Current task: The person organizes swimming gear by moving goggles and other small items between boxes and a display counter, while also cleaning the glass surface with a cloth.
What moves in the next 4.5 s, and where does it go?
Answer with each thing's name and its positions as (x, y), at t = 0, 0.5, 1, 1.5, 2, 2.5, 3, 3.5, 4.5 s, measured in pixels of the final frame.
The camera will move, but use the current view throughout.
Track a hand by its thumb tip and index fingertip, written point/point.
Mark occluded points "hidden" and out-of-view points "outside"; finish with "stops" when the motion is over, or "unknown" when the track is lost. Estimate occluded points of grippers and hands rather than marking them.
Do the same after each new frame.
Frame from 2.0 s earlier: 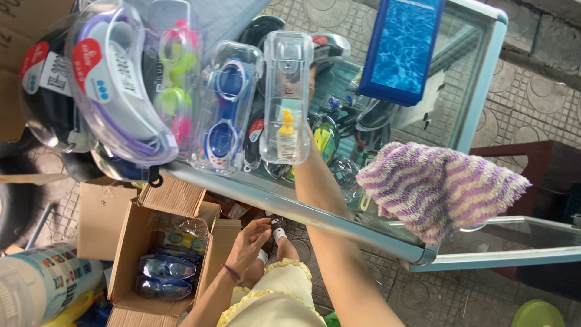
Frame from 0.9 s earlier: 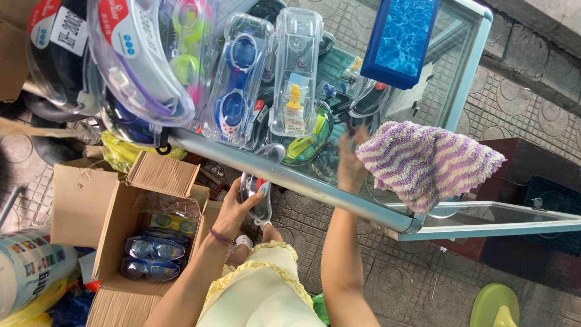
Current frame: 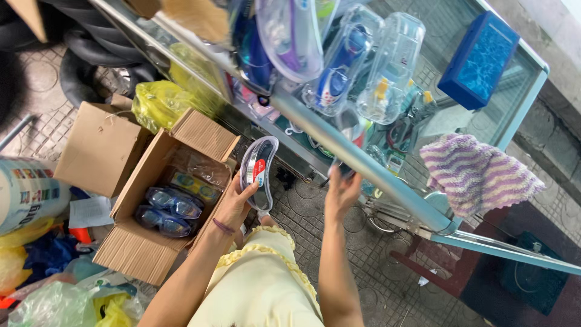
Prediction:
clear goggle case with red label: (259, 173) (202, 194) (163, 211) (175, 181) (186, 183) (184, 175) stops
clear goggle case with red label: (350, 138) (213, 195) (170, 198) (184, 174) (188, 167) (195, 161) stops
case of yellow-green goggles: (348, 135) (348, 135) (348, 135) (348, 135) (348, 135) (348, 135) (348, 135) (344, 131) (350, 164)
clear case of dark goggles: (319, 125) (319, 125) (319, 125) (319, 125) (319, 125) (319, 125) (319, 125) (317, 133) (313, 150)
left hand: (257, 184)/(255, 168) (212, 202)/(210, 187) (176, 213)/(179, 213) (198, 183)/(188, 193) (198, 189)/(172, 187) (260, 164)/(253, 153) (306, 126)/(302, 131) (336, 110)/(309, 109) (322, 167)/(308, 153)
right hand: (334, 167)/(357, 155) (223, 225)/(247, 190) (193, 212)/(202, 182) (201, 189)/(205, 162) (208, 185)/(208, 173) (341, 156)/(337, 154) (335, 141)/(328, 138) (339, 153)/(334, 149) (347, 187)/(338, 180)

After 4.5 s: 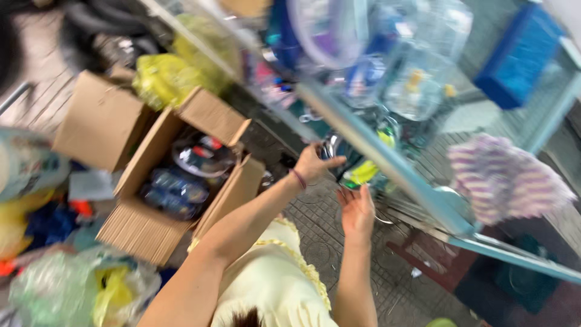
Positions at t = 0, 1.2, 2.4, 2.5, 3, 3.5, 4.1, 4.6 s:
case of yellow-green goggles: (370, 162) (210, 141) (215, 138) stops
clear case of dark goggles: (334, 145) (187, 157) (199, 153) (199, 153) (199, 153) (199, 153) hidden hidden
clear goggle case with red label: hidden hidden (338, 79) (343, 77) (313, 117) (277, 164) (179, 159) (186, 155)
clear case of black goggles: hidden hidden (434, 38) (436, 38) (380, 92) (314, 156) (195, 143) (206, 144)
left hand: (341, 162)/(326, 147) (214, 169)/(207, 170) (332, 110)/(306, 102) (337, 107)/(311, 96) (340, 118)/(330, 118) (285, 195)/(264, 178) (208, 167)/(189, 176) (210, 173)/(180, 165)
right hand: (366, 185)/(356, 177) (219, 170)/(223, 154) (379, 82)/(365, 76) (380, 84)/(365, 80) (381, 100)/(382, 95) (320, 190)/(325, 174) (227, 148)/(223, 142) (226, 161)/(221, 147)

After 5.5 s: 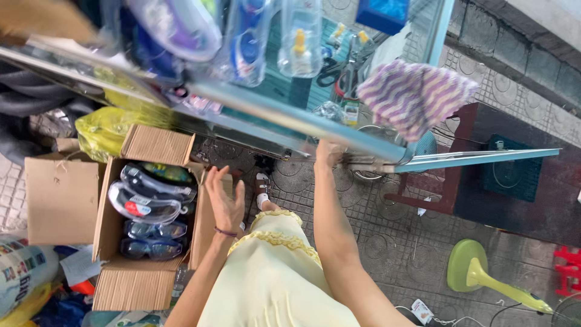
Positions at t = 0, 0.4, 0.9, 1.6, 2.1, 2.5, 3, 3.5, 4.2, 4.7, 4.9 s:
plastic bag of small items: (329, 114) (313, 123) (298, 145) (263, 173) (246, 109) outside (188, 29) (323, 116) (290, 224) (278, 233) (269, 218)
round clear plastic tub: hidden hidden hidden hidden hidden outside outside (365, 23) (301, 233) (280, 223) (265, 210)
left hand: (240, 180)/(224, 166) (288, 145)/(277, 134) (284, 143)/(285, 140) (261, 177)/(263, 168) (239, 110)/(243, 85) outside (164, 11)/outside (339, 128)/(333, 90) (320, 219)/(292, 208) (241, 243)/(195, 192) (235, 223)/(233, 198)
right hand: (329, 128)/(342, 130) (319, 134)/(327, 131) (317, 137)/(308, 133) (272, 184)/(271, 176) (280, 149)/(279, 101) outside outside (387, 130)/(399, 120) (331, 279)/(338, 275) (312, 268)/(318, 262) (298, 247)/(303, 241)

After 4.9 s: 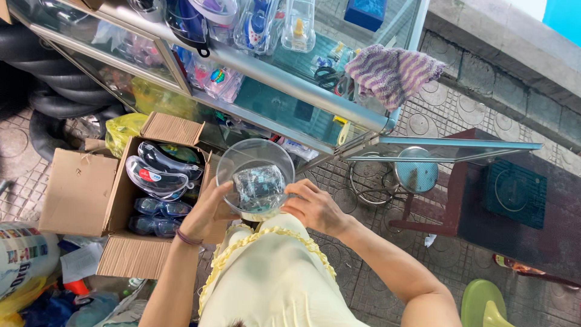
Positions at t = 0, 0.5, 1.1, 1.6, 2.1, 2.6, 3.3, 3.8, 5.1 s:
plastic bag of small items: (259, 186) (261, 129) (271, 106) (272, 105) (271, 104) (270, 106) (268, 114) (270, 113) (260, 138)
round clear plastic tub: (255, 177) (264, 127) (273, 108) (276, 106) (271, 107) (271, 109) (271, 111) (272, 108) (266, 139)
red-handled scissors: (338, 83) (338, 83) (338, 83) (338, 83) (338, 83) (338, 83) (338, 83) (338, 83) (311, 127)
gray plastic strips: hidden hidden hidden hidden hidden (315, 93) (295, 127) (288, 129) (282, 153)
left hand: (227, 186)/(229, 170) (249, 141)/(233, 127) (257, 122)/(243, 109) (258, 121)/(253, 119) (257, 118)/(240, 107) (256, 123)/(243, 110) (256, 126)/(242, 114) (257, 123)/(244, 111) (249, 154)/(236, 137)
right hand: (284, 211)/(288, 204) (326, 104)/(331, 101) (337, 91)/(361, 84) (319, 76)/(348, 77) (310, 92)/(336, 84) (303, 105)/(320, 87) (290, 133)/(302, 119) (310, 87)/(314, 87) (321, 148)/(321, 138)

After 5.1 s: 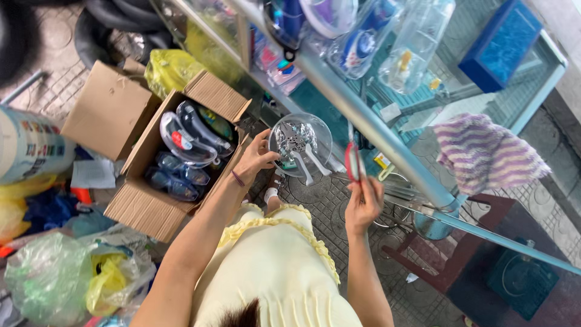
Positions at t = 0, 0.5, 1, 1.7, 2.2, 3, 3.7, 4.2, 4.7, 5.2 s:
plastic bag of small items: (294, 142) (287, 160) (271, 149) (271, 149) (273, 157) (261, 153) (248, 165) (293, 151) (274, 167) (277, 174)
round clear plastic tub: (300, 144) (290, 167) (273, 156) (274, 157) (272, 164) (260, 163) (240, 177) (287, 162) (270, 179) (269, 186)
red-handled scissors: (353, 156) (281, 181) (272, 169) (267, 170) (273, 172) (261, 164) (261, 160) (335, 123) (309, 157) (312, 164)
black-handled scissors: (386, 94) (386, 94) (352, 128) (328, 185) (278, 188) (266, 176) (249, 192) (305, 171) (285, 192) (288, 197)
purple and white striped cloth: (487, 152) (487, 152) (487, 152) (487, 152) (487, 152) (476, 158) (404, 86) (409, 79) (393, 89) (384, 57)
gray plastic strips: (310, 164) (293, 201) (293, 187) (291, 184) (288, 187) (283, 192) (266, 208) (311, 198) (291, 218) (292, 222)
left hand: (278, 156)/(270, 131) (265, 175)/(264, 147) (251, 173)/(241, 142) (253, 171)/(242, 141) (250, 179)/(249, 152) (234, 177)/(234, 150) (215, 188)/(213, 160) (266, 166)/(264, 140) (244, 185)/(241, 158) (247, 189)/(245, 162)
right hand: (355, 181)/(360, 173) (308, 186)/(300, 176) (346, 137)/(364, 136) (334, 203)/(335, 193) (271, 194)/(272, 173) (461, 174)/(490, 164) (397, 91)/(416, 82) (404, 88)/(416, 78) (409, 84)/(413, 86) (373, 71)/(381, 63)

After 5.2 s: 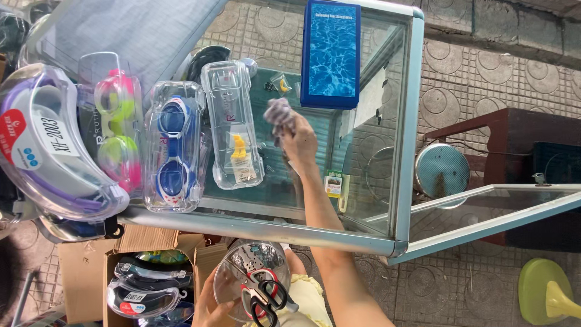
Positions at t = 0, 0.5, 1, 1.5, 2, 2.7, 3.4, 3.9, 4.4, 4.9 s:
plastic bag of small items: (255, 263) (260, 260) (261, 258) (260, 256) (263, 259) (252, 238) (251, 248) stops
round clear plastic tub: (252, 279) (257, 278) (259, 276) (259, 274) (264, 276) (254, 251) (257, 258) stops
red-handled scissors: (254, 282) (260, 282) (262, 277) (261, 276) (267, 276) (259, 257) (258, 267) stops
black-handled scissors: (265, 298) (270, 298) (272, 293) (271, 290) (276, 291) (269, 266) (272, 272) stops
purple and white striped cloth: (281, 116) (291, 141) (282, 101) (288, 113) (306, 116) stops
gray plastic strips: (290, 304) (295, 304) (297, 299) (296, 296) (301, 299) (293, 270) hidden hidden hidden hidden
small white packet: (304, 162) (304, 162) (304, 162) (304, 162) (304, 162) (304, 162) (262, 246) (261, 254) (257, 259) (252, 261)
left hand: (230, 302)/(221, 268) (233, 302)/(226, 266) (237, 298)/(228, 262) (237, 293)/(228, 259) (241, 294)/(233, 256) (234, 279)/(223, 244) (237, 288)/(220, 251) stops
right hand: (286, 124)/(289, 111) (268, 147)/(266, 134) (269, 109)/(262, 96) (284, 114)/(294, 105) (339, 91)/(348, 88) (304, 182)/(301, 184) (267, 245)/(270, 245) (266, 252)/(270, 252) (261, 256)/(265, 256) (256, 260)/(261, 256)

